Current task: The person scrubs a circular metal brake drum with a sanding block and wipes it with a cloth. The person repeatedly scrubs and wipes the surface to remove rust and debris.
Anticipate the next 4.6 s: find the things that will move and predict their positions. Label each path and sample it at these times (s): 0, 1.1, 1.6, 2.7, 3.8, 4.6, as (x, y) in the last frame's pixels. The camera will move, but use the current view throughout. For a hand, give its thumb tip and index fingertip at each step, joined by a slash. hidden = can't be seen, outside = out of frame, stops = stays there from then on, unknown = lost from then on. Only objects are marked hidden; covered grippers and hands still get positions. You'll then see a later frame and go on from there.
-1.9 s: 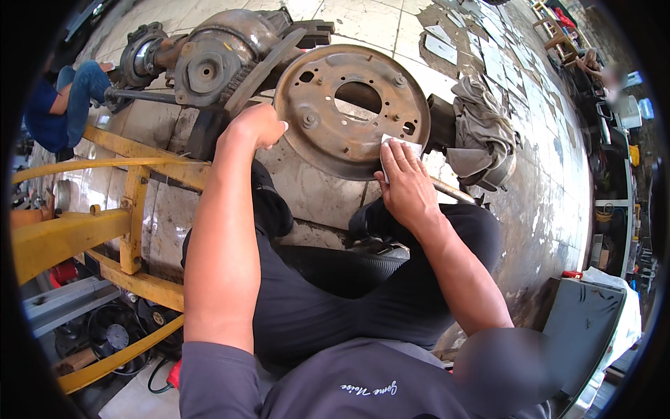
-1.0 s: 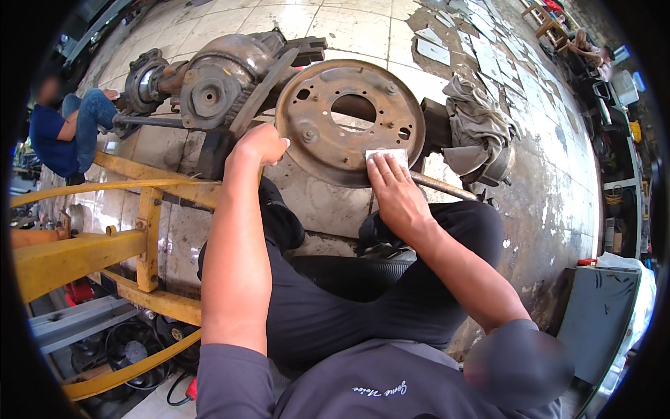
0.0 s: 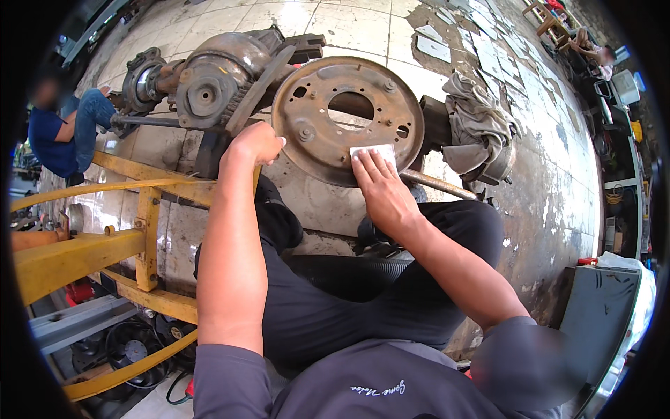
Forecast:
left hand: (282, 141)/(270, 154) (294, 140)/(283, 143) stops
right hand: (370, 186)/(359, 158) (367, 181)/(356, 154) (370, 181)/(359, 154) (360, 173)/(355, 147) (369, 174)/(363, 150) (371, 171)/(366, 146)

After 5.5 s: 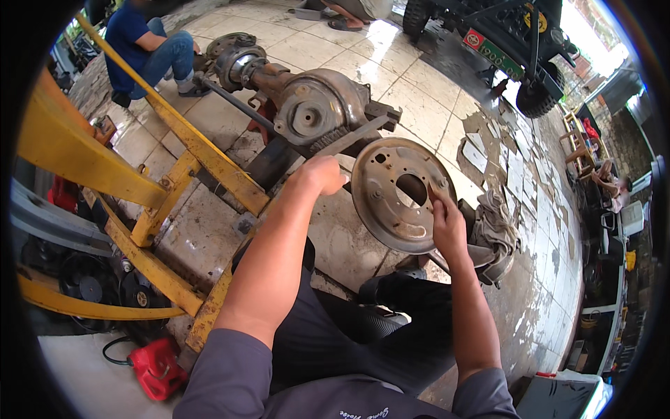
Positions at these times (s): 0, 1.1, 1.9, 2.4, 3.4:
red and white sandpaper piece: (432, 194) (377, 160) stops
dirty grey cloth: (494, 227) (497, 226) (476, 203) (543, 211) (472, 223)
left hand: (346, 180)/(329, 182) (354, 198)/(341, 190) (347, 198)/(341, 194) stops
right hand: (436, 202)/(435, 194) (480, 250)/(481, 237) (484, 178)/(485, 178) (628, 204)/(624, 199) (399, 221)/(395, 212)

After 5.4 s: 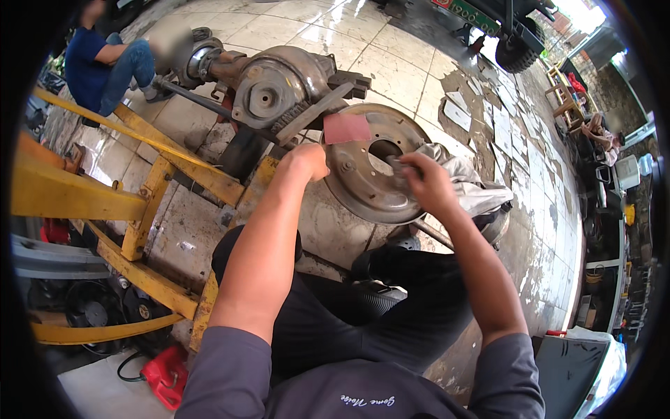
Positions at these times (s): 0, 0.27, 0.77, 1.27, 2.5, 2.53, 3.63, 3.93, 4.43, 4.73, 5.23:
right hand: (406, 169)/(403, 160) (399, 191)/(392, 187) (391, 197)/(393, 196) (398, 203)/(399, 200) (441, 202)/(431, 197) (436, 201)/(427, 194) (401, 224)/(386, 213) (448, 188)/(437, 184) (413, 220)/(398, 213) (435, 182)/(430, 169) (387, 196)/(384, 193)

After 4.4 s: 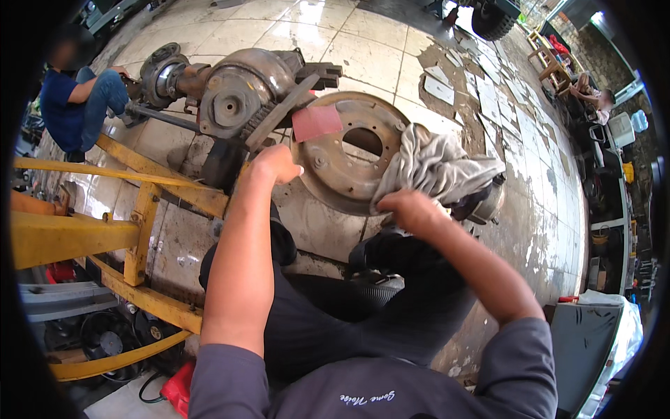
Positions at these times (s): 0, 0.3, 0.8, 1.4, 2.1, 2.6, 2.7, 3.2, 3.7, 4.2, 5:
red and white sandpaper piece: (316, 123) (316, 123) (316, 123) (316, 123) (316, 123) (316, 123) (316, 123) (316, 123) (342, 100) (420, 161) (410, 152)
dirty grey cloth: (434, 170) (455, 163) (431, 165) (437, 165) (434, 157) (448, 158) (449, 157) (454, 154) stops
right hand: (399, 210)/(383, 205) (417, 167)/(410, 154) (367, 190)/(365, 187) (374, 172)/(370, 170) (440, 104)/(436, 97) (465, 161)/(463, 154) (456, 171)/(456, 159) (374, 135)/(375, 132) (362, 100)/(358, 98) (427, 182)/(427, 171) (414, 182)/(403, 150)

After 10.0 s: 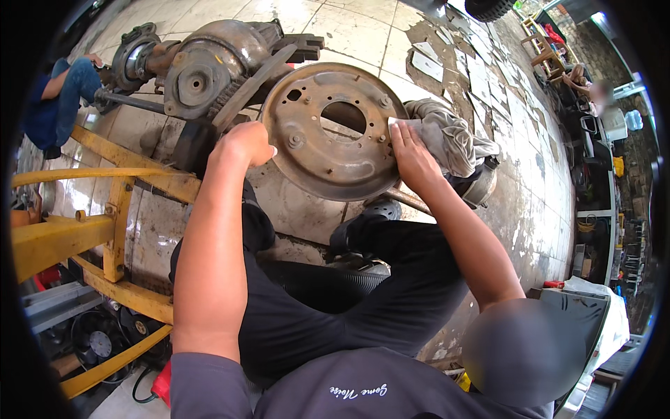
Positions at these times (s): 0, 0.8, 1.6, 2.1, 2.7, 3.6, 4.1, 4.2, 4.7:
red and white sandpaper piece: (404, 128) (396, 128) (403, 126) (404, 132) (405, 125) (430, 123) (413, 124) (392, 133) (400, 148)
left hand: (273, 151)/(254, 151) (275, 153)/(256, 151) (276, 153)/(257, 150) (275, 153)/(257, 149) (275, 152)/(256, 150) (296, 176)/(290, 170) (259, 156)/(260, 149) (258, 156)/(257, 152) (273, 156)/(252, 151)
right hand: (401, 154)/(394, 128) (407, 157)/(386, 129) (406, 154)/(393, 125) (410, 160)/(395, 129) (402, 155)/(395, 127) (434, 129)/(429, 107) (420, 136)/(413, 116) (407, 152)/(399, 126) (395, 171)/(388, 143)

